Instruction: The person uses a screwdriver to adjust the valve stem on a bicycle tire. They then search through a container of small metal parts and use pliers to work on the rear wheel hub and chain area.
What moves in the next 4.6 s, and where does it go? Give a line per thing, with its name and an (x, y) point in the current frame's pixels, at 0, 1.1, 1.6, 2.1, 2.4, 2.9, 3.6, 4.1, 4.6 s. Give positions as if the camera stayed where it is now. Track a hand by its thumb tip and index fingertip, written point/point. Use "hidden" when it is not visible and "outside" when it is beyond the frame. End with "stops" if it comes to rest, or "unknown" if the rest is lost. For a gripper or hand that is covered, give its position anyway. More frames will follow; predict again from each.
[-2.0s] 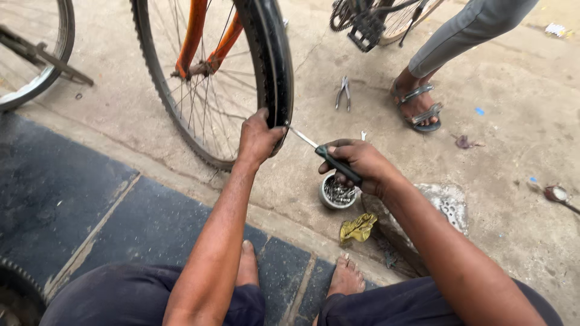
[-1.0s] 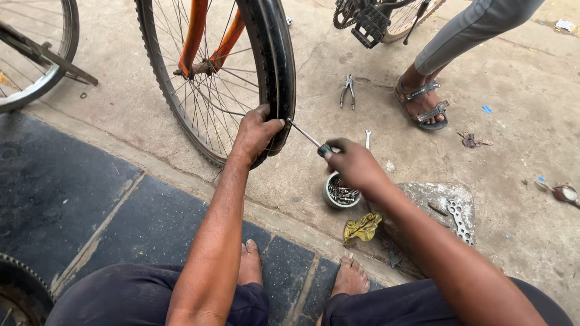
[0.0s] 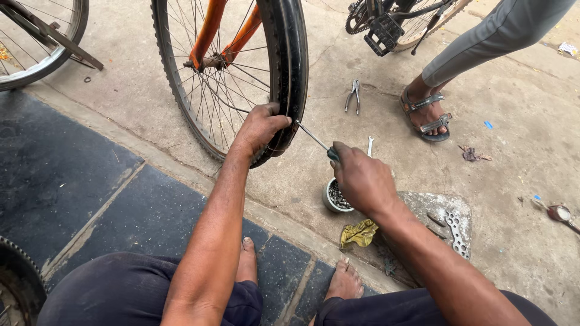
green-handled screwdriver: (332, 153) (331, 157) (328, 158) (327, 162) (329, 160) (325, 159) (323, 160) stops
left hand: (285, 121)/(287, 119) (293, 135)/(278, 114) (293, 134)/(279, 113) (278, 129)/(277, 113) (282, 129)/(279, 108) (276, 129)/(274, 111) (274, 127)/(274, 112) (275, 124)/(276, 110) (272, 126)/(273, 103)
right hand: (338, 163)/(340, 154) (338, 173)/(336, 152) (337, 173)/(333, 154) (331, 176)/(339, 165) (332, 161)/(328, 162) (329, 158)/(324, 160) (325, 169)/(329, 167) (325, 167)/(326, 167) (321, 166)/(322, 165)

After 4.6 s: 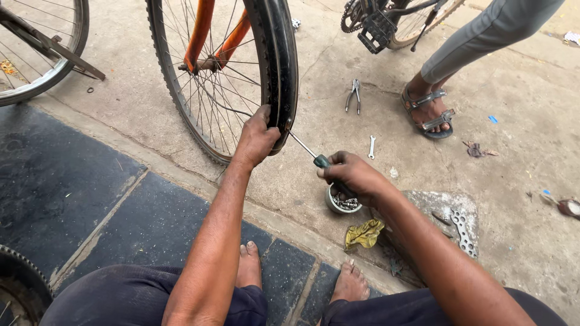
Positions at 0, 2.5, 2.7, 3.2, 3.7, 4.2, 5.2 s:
green-handled screwdriver: (322, 162) (334, 157) (325, 158) (324, 156) (324, 153) (321, 154) (317, 155)
left hand: (273, 129)/(272, 106) (279, 116)/(275, 94) (274, 126)/(267, 100) (275, 128)/(271, 109) (274, 129)/(273, 109) (271, 130)/(268, 107) (270, 131)/(267, 107)
right hand: (322, 168)/(324, 166) (338, 169)/(342, 160) (335, 155)/(327, 151) (332, 152)/(328, 150) (332, 153)/(327, 152) (330, 153)/(323, 154) (327, 153)/(321, 151)

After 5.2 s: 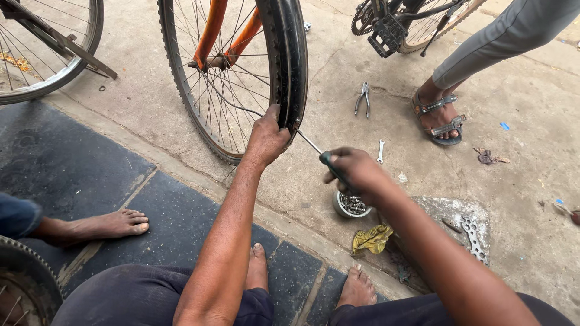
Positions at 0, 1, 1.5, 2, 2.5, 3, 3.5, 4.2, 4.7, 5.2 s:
green-handled screwdriver: (326, 158) (328, 154) (330, 157) (329, 156) (327, 151) (326, 155) (329, 147) stops
left hand: (279, 132)/(277, 109) (279, 131)/(277, 107) (280, 131)/(276, 104) (280, 127)/(275, 101) (277, 126)/(272, 101) (281, 121)/(274, 98) (295, 124)/(271, 104) (291, 124)/(276, 106) (287, 108)/(285, 110) (285, 113)/(283, 115)
right hand: (336, 156)/(329, 154) (333, 165)/(333, 158) (333, 170)/(337, 164) (334, 159)/(332, 157) (330, 162)/(331, 143) (333, 152)/(327, 149) (333, 163)/(335, 141) (334, 149)/(332, 144) (333, 156)/(337, 144) (331, 161)/(336, 152)

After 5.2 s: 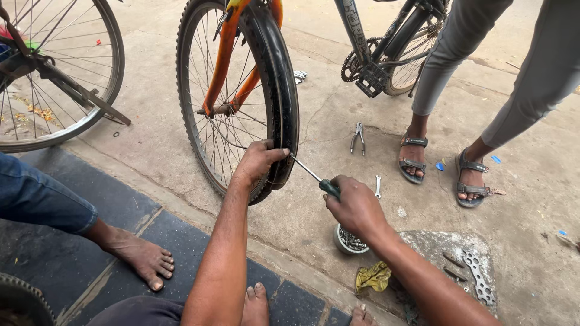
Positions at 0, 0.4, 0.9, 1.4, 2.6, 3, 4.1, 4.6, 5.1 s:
green-handled screwdriver: (326, 186) (322, 183) (326, 185) (327, 180) hidden (406, 200) (415, 201) (419, 245) (320, 253)
left hand: (285, 152)/(283, 153) (284, 156)/(285, 153) (283, 154)/(284, 149) (283, 147)/(280, 142) (391, 170)/(399, 161) outside outside (302, 309)/(308, 271) outside/(289, 317)
right hand: (329, 196)/(334, 188) (326, 190)/(325, 178) (331, 193)/(336, 186) (335, 175)/(328, 175) (352, 182)/(354, 180) (402, 192)/(403, 192) (414, 192)/(418, 194) (412, 241)/(412, 241) (342, 281)/(340, 276)

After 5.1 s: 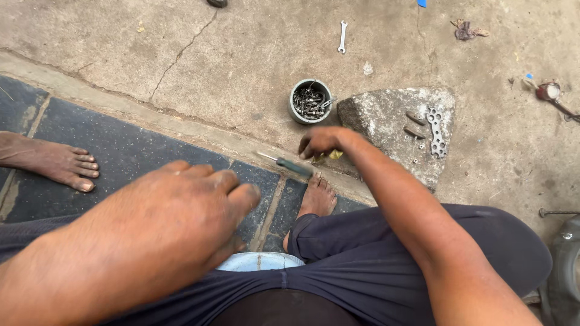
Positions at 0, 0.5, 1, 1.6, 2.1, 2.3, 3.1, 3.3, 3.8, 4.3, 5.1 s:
round grey container of nuts and bolts: (311, 101) (309, 100) (299, 112) (289, 132) stops
small silver wrench: (343, 36) (343, 36) (343, 36) (343, 36) (343, 36) (340, 43) (350, 52) (345, 49) (329, 42) (310, 32) outside
pliers with dark handles: outside outside outside outside outside outside outside outside outside (287, 84) (287, 84)
left hand: (229, 249)/(233, 209) (226, 278)/(234, 227) (226, 261)/(238, 215) (226, 145)/(229, 112) (256, 45)/(241, 28) (249, 77)/(226, 51) (254, 93)/(230, 71) (254, 93)/(230, 70) (261, 87)/(237, 67) (258, 76)/(233, 50) (277, 130)/(274, 127)
right hand: (303, 151)/(301, 147) (327, 102)/(324, 97) (307, 117)/(317, 111) (323, 59)/(332, 63) (341, 28)/(351, 27) (343, 45)/(352, 43) (355, 56)/(365, 56) (358, 40)/(362, 41) (327, 24)/(331, 28) (313, 62)/(312, 61) (392, 46)/(394, 22)

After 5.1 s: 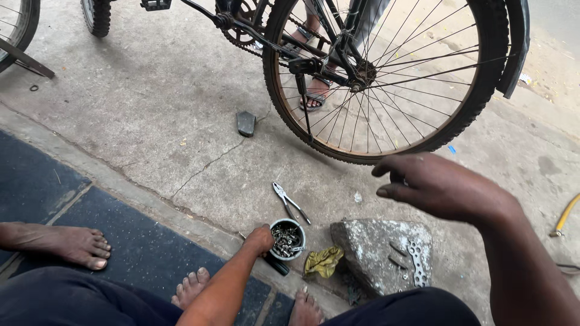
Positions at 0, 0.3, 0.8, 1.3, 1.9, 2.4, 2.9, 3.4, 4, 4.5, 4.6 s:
round grey container of nuts and bolts: (285, 239) (282, 237) (281, 242) (285, 286) (274, 285) (272, 287) (274, 289) (267, 287) stops
small silver wrench: (405, 183) (383, 251) hidden hidden hidden hidden hidden hidden (336, 307) hidden hidden
left hand: (273, 236)/(271, 232) (268, 225)/(267, 221) (254, 221)/(258, 214) (268, 309)/(242, 243) (257, 310)/(241, 259) (262, 305)/(246, 257) (269, 306)/(247, 253) (261, 309)/(236, 254) (266, 312)/(221, 253) (262, 309)/(221, 254) (262, 320)/(224, 252)
right hand: (372, 192)/(374, 174) (359, 246)/(358, 221) (327, 264)/(341, 229) (307, 302)/(294, 283) (294, 305)/(286, 282) (294, 303)/(290, 280) (299, 299)/(294, 281) (309, 286)/(309, 267) (282, 320)/(290, 304) (310, 288)/(310, 277) (299, 303)/(294, 283)

